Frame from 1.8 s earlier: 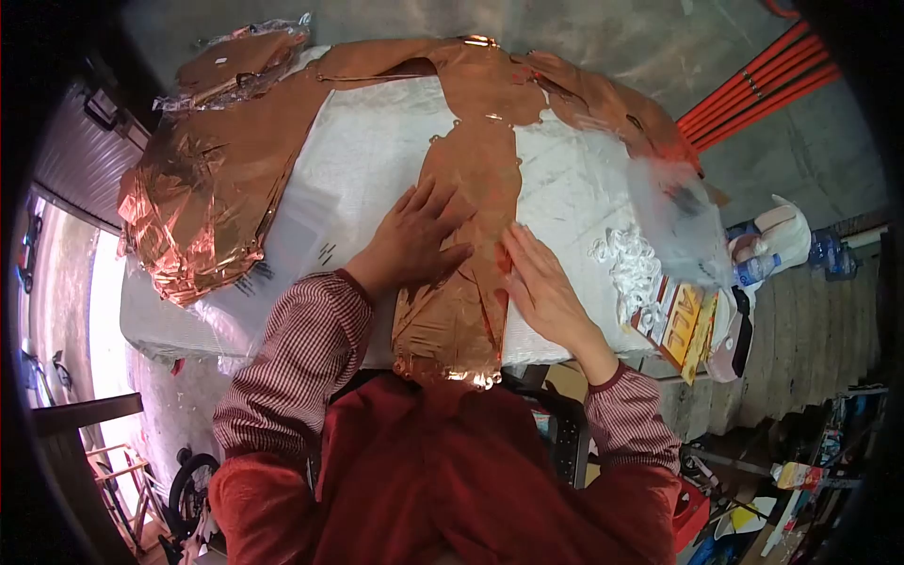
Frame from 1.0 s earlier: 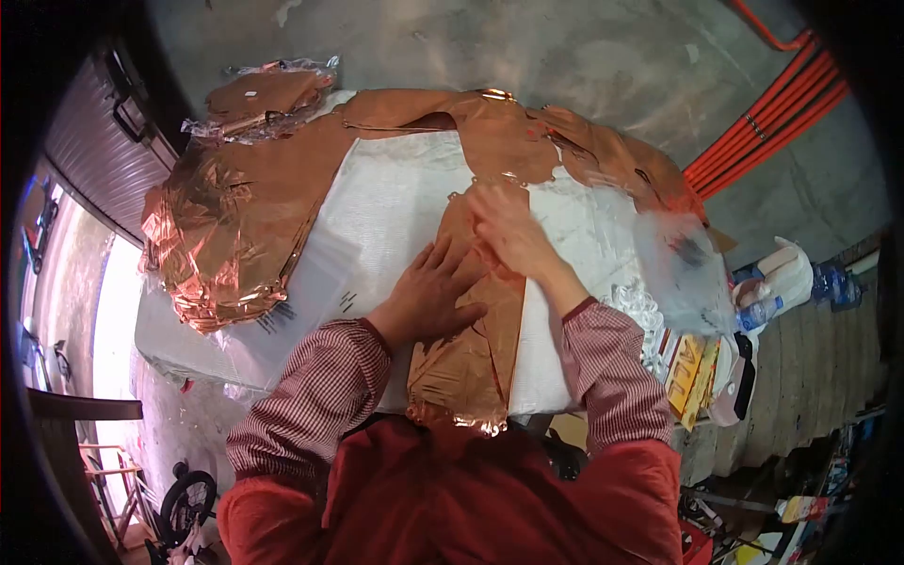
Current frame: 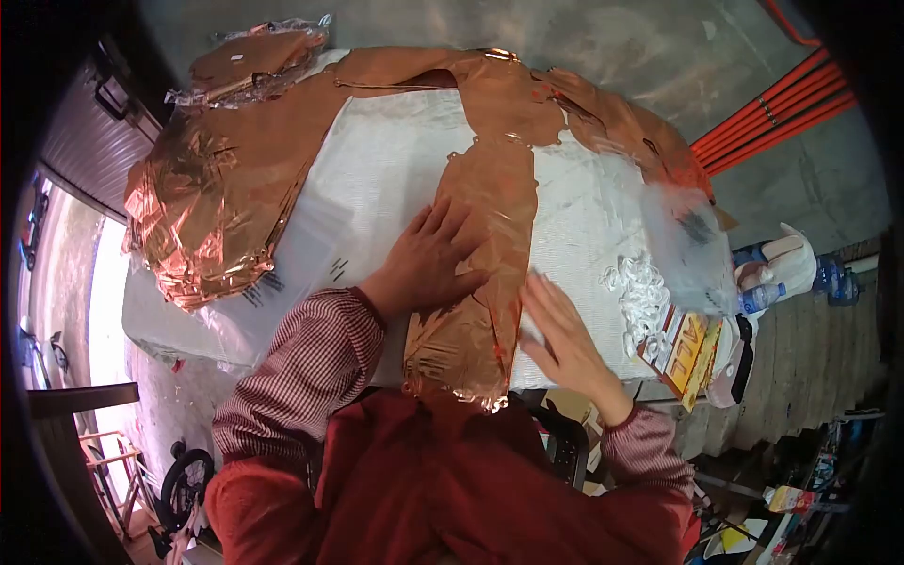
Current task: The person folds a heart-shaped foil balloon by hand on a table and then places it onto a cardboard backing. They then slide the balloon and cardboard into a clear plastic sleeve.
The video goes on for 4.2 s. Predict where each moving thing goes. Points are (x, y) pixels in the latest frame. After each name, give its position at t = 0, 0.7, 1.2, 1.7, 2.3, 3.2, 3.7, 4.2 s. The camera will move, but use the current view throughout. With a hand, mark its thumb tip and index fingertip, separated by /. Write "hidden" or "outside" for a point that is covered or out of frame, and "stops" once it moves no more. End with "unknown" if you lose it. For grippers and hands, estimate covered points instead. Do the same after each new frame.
rose-gold foil balloon: (477, 266) (476, 278) (477, 278) (480, 274) (477, 265) (489, 200) (481, 212) (483, 211)
left hand: (482, 276)/(482, 230) (481, 278)/(484, 234) (481, 273)/(484, 230) (409, 278)/(438, 242) (420, 263)/(446, 256) (449, 205)/(430, 222) (431, 235)/(423, 235) (473, 258)/(452, 203)
right hand: (522, 344)/(521, 289) (507, 386)/(503, 321) (508, 294)/(496, 244) (510, 284)/(497, 250) (516, 285)/(501, 250) (504, 276)/(517, 225) (493, 301)/(507, 246) (497, 297)/(510, 245)

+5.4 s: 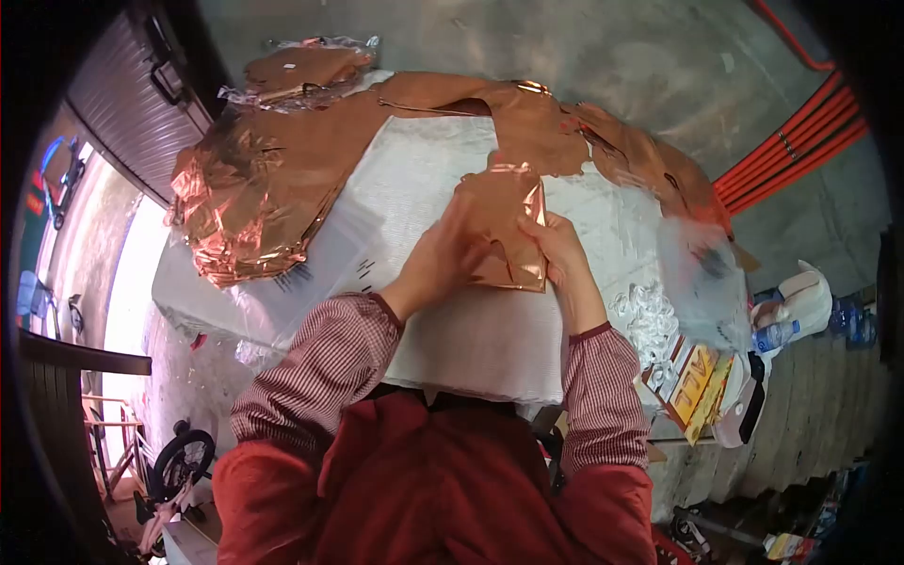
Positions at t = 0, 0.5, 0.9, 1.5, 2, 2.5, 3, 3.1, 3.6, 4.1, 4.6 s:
rose-gold foil balloon: (504, 229) (494, 346) (476, 366) (480, 358) (482, 358) (472, 357) stops
left hand: (489, 248)/(469, 202) (453, 327)/(467, 311) (395, 388)/(426, 370) (434, 329)/(438, 312) (441, 329)/(446, 307) (435, 311)/(434, 296) (456, 320)/(449, 324) (457, 315)/(450, 318) (448, 295)/(445, 293) (455, 320)/(448, 311) (453, 330)/(450, 302)
right hand: (518, 214)/(515, 216) (543, 339)/(535, 314) (526, 398)/(505, 364) (527, 395)/(514, 359) (527, 360)/(532, 308) (497, 353)/(512, 303) unknown

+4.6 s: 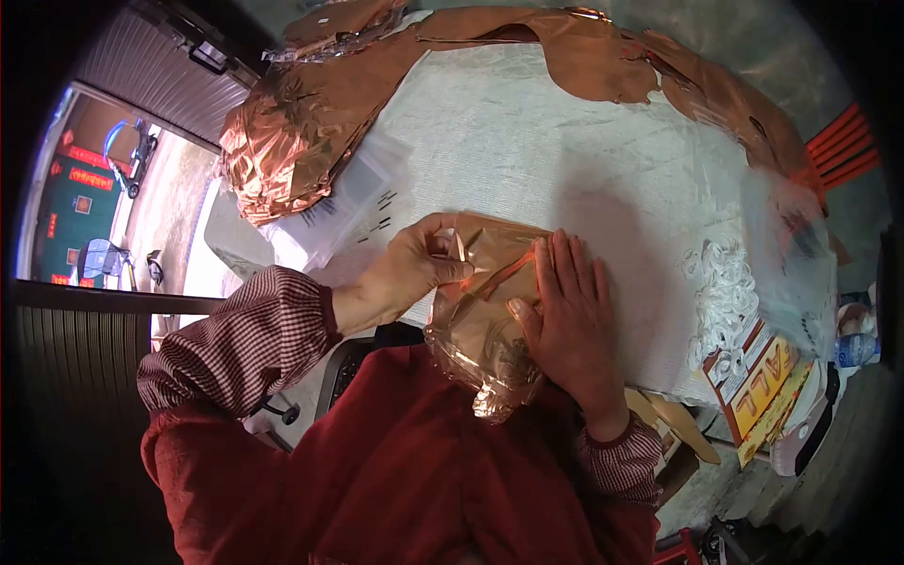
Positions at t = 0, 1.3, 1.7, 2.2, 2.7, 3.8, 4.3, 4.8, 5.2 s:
left hand: (470, 269)/(472, 238) (470, 251)/(482, 232) (464, 270)/(474, 246) (462, 267)/(474, 250) (453, 261)/(468, 257) (468, 291)/(492, 250) (456, 337)/(494, 279) (430, 361)/(494, 277) (441, 329)/(492, 278)

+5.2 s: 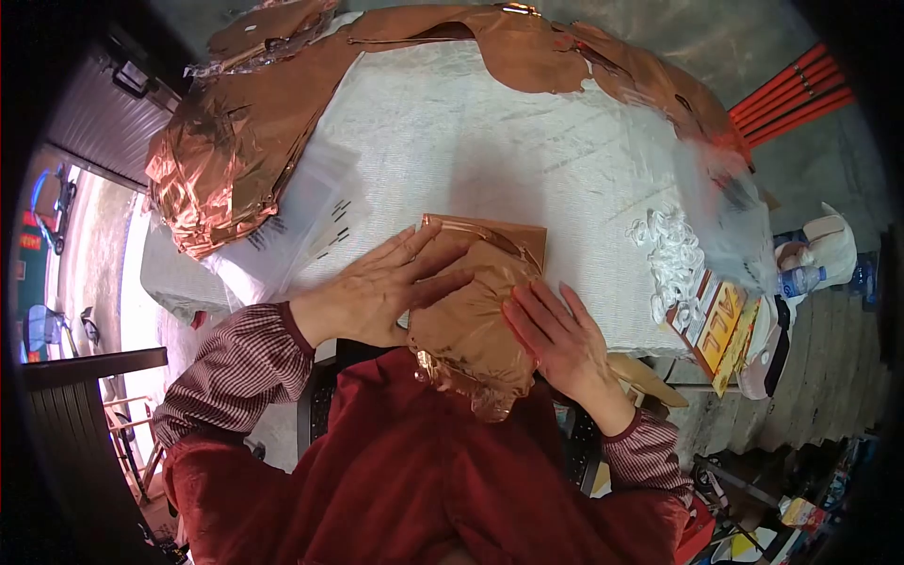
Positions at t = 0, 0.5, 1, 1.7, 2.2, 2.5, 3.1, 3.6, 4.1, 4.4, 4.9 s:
rose-gold foil balloon: (477, 308) (479, 304) (479, 309) (480, 271) (481, 270) (479, 271) (478, 265) (479, 261) (477, 259) (479, 235) (494, 243)
left hand: (424, 333)/(467, 273) (423, 340)/(447, 312) (423, 337)/(447, 315) (445, 300)/(432, 301) (447, 295)/(437, 297) (447, 293)/(438, 291) (457, 362)/(465, 334) (440, 342)/(462, 304) (439, 327)/(464, 295) (431, 261)/(419, 177) (444, 214)/(456, 191)
right hand: (535, 340)/(510, 304) (533, 338)/(512, 305) (527, 350)/(514, 333) (532, 292)/(555, 254) (461, 355)/(473, 295) (469, 354)/(494, 287) (467, 344)/(496, 286) (478, 336)/(497, 285) (499, 315)/(495, 279) (547, 273)/(539, 256) (542, 246)/(528, 244)

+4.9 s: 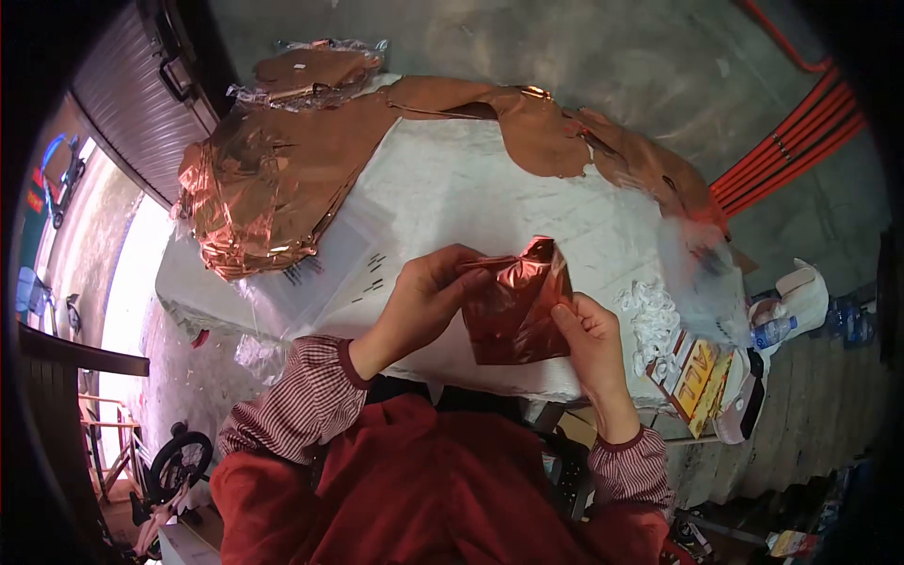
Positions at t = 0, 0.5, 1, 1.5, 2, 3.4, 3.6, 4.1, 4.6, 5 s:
rose-gold foil balloon: (517, 304) (501, 313) (494, 317) (483, 318) (477, 327) (494, 302) (492, 306) (485, 348) (506, 341) (492, 342)
left hand: (483, 278)/(492, 261) (481, 279)/(488, 262) (487, 254)/(497, 227) (509, 255)/(501, 262) (509, 262)/(494, 278) (471, 226)/(474, 256) (462, 228)/(470, 253) (504, 308)/(496, 300) (465, 291)/(463, 295) (489, 289)/(488, 290)
right hand: (552, 308)/(540, 306) (533, 311)/(523, 312) (523, 311)/(514, 319) (517, 313)/(505, 318) (514, 315)/(497, 315) (545, 289)/(535, 281) (545, 286)/(532, 283) (524, 304)/(518, 305) (554, 301)/(545, 310) (524, 326)/(516, 324)

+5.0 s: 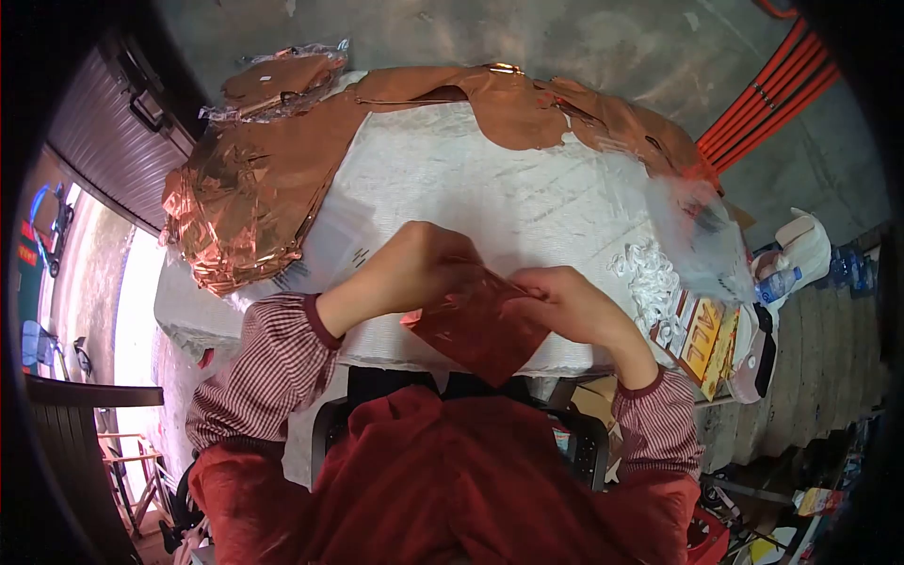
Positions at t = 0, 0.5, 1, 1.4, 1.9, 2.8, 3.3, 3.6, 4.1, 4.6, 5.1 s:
rose-gold foil balloon: (480, 322) (509, 285) (514, 286) (517, 286) (510, 305) (494, 313) (505, 327) (532, 324) (537, 287) (506, 291) (498, 295)
left hand: (470, 268)/(470, 269) (448, 282)/(452, 252) (466, 286)/(463, 253) (468, 284)/(466, 270) (463, 282)/(463, 281) (471, 359)/(462, 264) (499, 347)/(512, 332) (520, 353)/(530, 331) (532, 301)/(530, 277) (502, 300)/(498, 276) (490, 306)/(488, 280)
right hand: (512, 302)/(504, 301) (542, 272)/(531, 273) (547, 272)/(543, 281) (548, 267)/(541, 276) (543, 280)/(540, 296) (511, 298)/(510, 311) (537, 324)/(532, 329) (564, 325)/(565, 328) (692, 369)/(710, 339) (658, 314)/(660, 305) (654, 309)/(658, 304)

